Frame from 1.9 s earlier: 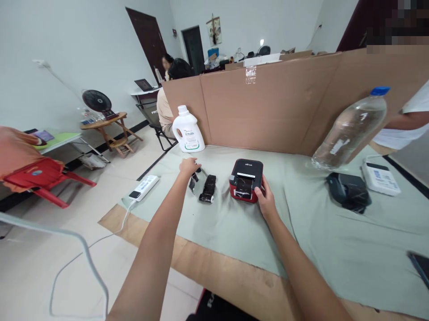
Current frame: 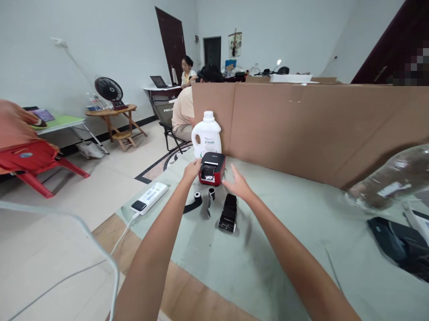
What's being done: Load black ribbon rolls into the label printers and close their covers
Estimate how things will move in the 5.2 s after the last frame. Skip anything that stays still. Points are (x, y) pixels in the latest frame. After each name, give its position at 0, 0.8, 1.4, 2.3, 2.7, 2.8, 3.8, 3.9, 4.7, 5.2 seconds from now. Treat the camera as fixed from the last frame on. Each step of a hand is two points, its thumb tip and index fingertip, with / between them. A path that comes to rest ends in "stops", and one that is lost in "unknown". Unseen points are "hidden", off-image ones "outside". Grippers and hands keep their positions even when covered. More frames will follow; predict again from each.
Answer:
dark blue label printer: (401, 245) (394, 238) (286, 228) (292, 233) (291, 231) (292, 232) (290, 226) (290, 227) (290, 224) (289, 223)
black ribbon roll with short tail: (313, 251) (313, 251) (313, 251) (313, 251) (313, 251) (313, 251) (313, 251) (312, 246) (316, 230) (258, 204)
left hand: (201, 158)/(200, 161) (231, 234)/(238, 225) (271, 228)/(279, 218) (280, 226)/(275, 226) (280, 225)/(276, 226) (280, 226)/(276, 226) (289, 217)/(289, 214) (290, 223)/(291, 218) (297, 213)/(293, 213) (253, 199)/(248, 193)
right hand: (223, 181)/(230, 164) (377, 238)/(410, 234) (281, 229)/(299, 213) (317, 215)/(307, 212) (318, 216)/(308, 212) (319, 216)/(308, 212) (314, 216)/(305, 211) stops

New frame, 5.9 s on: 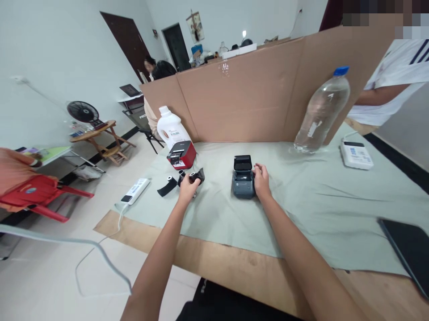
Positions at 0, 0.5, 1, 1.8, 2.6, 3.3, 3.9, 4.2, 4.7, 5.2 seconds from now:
small black ribbon roll: (181, 177) (181, 177) (181, 177) (181, 177) (181, 177) (180, 169) (241, 175) stops
black ribbon roll with short tail: (196, 177) (195, 174) (200, 163) (204, 170) stops
left hand: (198, 179)/(195, 177) (200, 173)/(196, 176) (202, 168)/(200, 161) (192, 169)/(188, 162) (172, 171)/(169, 167) (182, 163)/(181, 160) (241, 174)/(239, 172) (241, 174)/(240, 170) (240, 187)/(243, 187) (233, 183)/(232, 168)
right hand: (256, 166)/(254, 164) (256, 165)/(253, 163) (255, 165)/(254, 164) (255, 166)/(254, 164) (254, 166)/(254, 163) (255, 166)/(255, 163) (266, 166)/(266, 164) (261, 165)/(262, 163) (250, 163)/(248, 159) (248, 176)/(245, 168)

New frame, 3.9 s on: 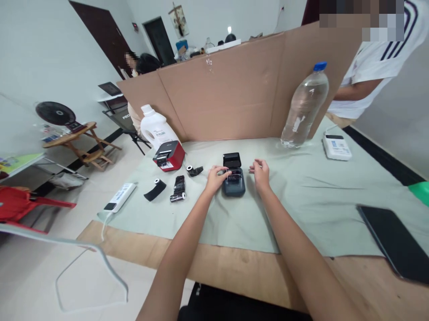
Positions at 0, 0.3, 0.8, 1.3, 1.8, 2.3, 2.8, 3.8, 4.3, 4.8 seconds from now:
red and black label printer: (169, 156) (169, 156) (169, 156) (169, 156) (169, 156) (169, 156) (169, 156) (169, 156) (170, 154) (180, 147)
dark blue label printer: (233, 178) (233, 178) (234, 179) (234, 182) (235, 183) (234, 180) (273, 162) (304, 160) stops
small black ribbon roll: (231, 174) (232, 174) (233, 177) (231, 176) (231, 176) (231, 176) (275, 158) (308, 152) stops
black ribbon roll with long tail: (162, 158) (162, 158) (162, 158) (162, 158) (162, 158) (162, 158) (162, 158) (162, 158) (166, 158) (173, 156)
left hand: (231, 173)/(229, 171) (231, 173)/(230, 169) (231, 186)/(233, 186) (223, 183)/(222, 167) (218, 184)/(221, 169) (214, 181)/(212, 168) (229, 189)/(229, 178) (176, 164)/(178, 158) (158, 154)/(162, 156) (166, 153)/(171, 145)
right hand: (255, 163)/(255, 161) (251, 163)/(251, 161) (240, 162)/(237, 158) (238, 174)/(236, 167) (240, 174)/(238, 168) (224, 190)/(242, 173) (265, 173)/(284, 163) (218, 170)/(221, 160) (168, 166)/(177, 159) (178, 167)/(189, 144)

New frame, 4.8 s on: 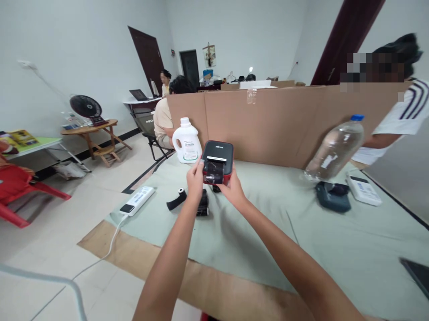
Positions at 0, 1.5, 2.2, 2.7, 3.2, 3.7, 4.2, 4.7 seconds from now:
red and black label printer: (218, 162) (253, 196) (255, 193) stops
black ribbon roll with long tail: (214, 170) (254, 201) (255, 202) (255, 202) (257, 200) (217, 164) (202, 178) (209, 178)
left hand: (209, 165)/(211, 159) (242, 195)/(244, 189) (243, 195)/(245, 187) (238, 189)/(242, 187) (256, 195)/(258, 195) (208, 171)/(206, 168) (193, 178)/(186, 177) (194, 177)/(188, 175)
right hand: (216, 181)/(229, 161) (255, 212)/(268, 192) stops

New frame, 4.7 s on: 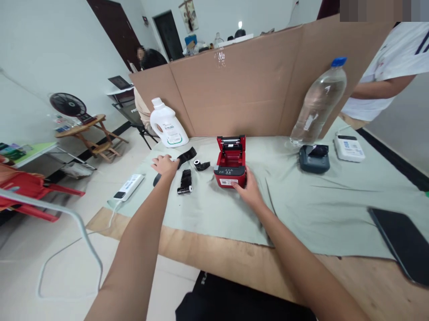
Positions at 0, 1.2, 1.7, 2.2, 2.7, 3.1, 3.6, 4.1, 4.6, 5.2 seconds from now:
wide black ribbon roll: (185, 184) (228, 157) (191, 170) (195, 177) (191, 182) (188, 179) (224, 163) (231, 164) (233, 163) (230, 167)
left hand: (175, 159)/(170, 158) (227, 152)/(226, 149) (189, 169)/(185, 168) (193, 172)/(192, 173) (186, 173)/(184, 170) (192, 181)/(185, 175) (223, 164)/(224, 158) (216, 162)/(213, 151) (211, 171)/(212, 164) (227, 179)/(235, 173)
right hand: (233, 182)/(243, 164) (259, 145)/(254, 145) (261, 143)/(257, 145) (252, 144)/(250, 147) (249, 146)/(247, 148) (245, 147)/(242, 147) (233, 160)/(225, 151) (236, 160)/(236, 157) (235, 161)/(234, 158) (239, 141)/(244, 135)

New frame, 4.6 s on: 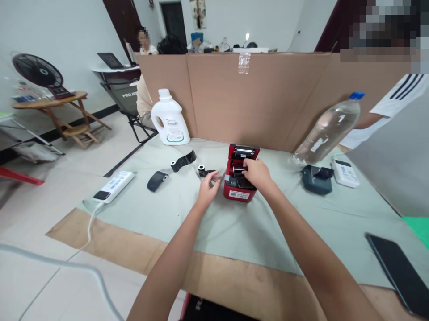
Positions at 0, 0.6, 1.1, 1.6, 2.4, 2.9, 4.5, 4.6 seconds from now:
red and black label printer: (241, 175) (243, 172) (241, 178) (241, 179) (241, 179) (241, 179) (237, 165) (208, 142)
wide black ribbon roll: (241, 173) (242, 179) (240, 179) (240, 179) (240, 179) (240, 179) (237, 164) (207, 142)
black ribbon roll with long tail: (181, 162) (181, 162) (181, 162) (181, 162) (181, 162) (181, 162) (171, 180) (171, 180)
left hand: (219, 180)/(220, 172) (240, 192)/(249, 187) (238, 195)/(243, 188) (236, 189)/(229, 170) (235, 190)/(232, 175) (178, 163)/(173, 158) (222, 160)/(227, 153) (196, 140)/(200, 131)
right hand: (245, 172)/(243, 168) (254, 152)/(257, 147) (255, 175)/(260, 164) (254, 176)/(258, 169) (256, 177)/(256, 173) (260, 178)/(256, 176) (235, 181)/(247, 161) (209, 160)/(220, 140)

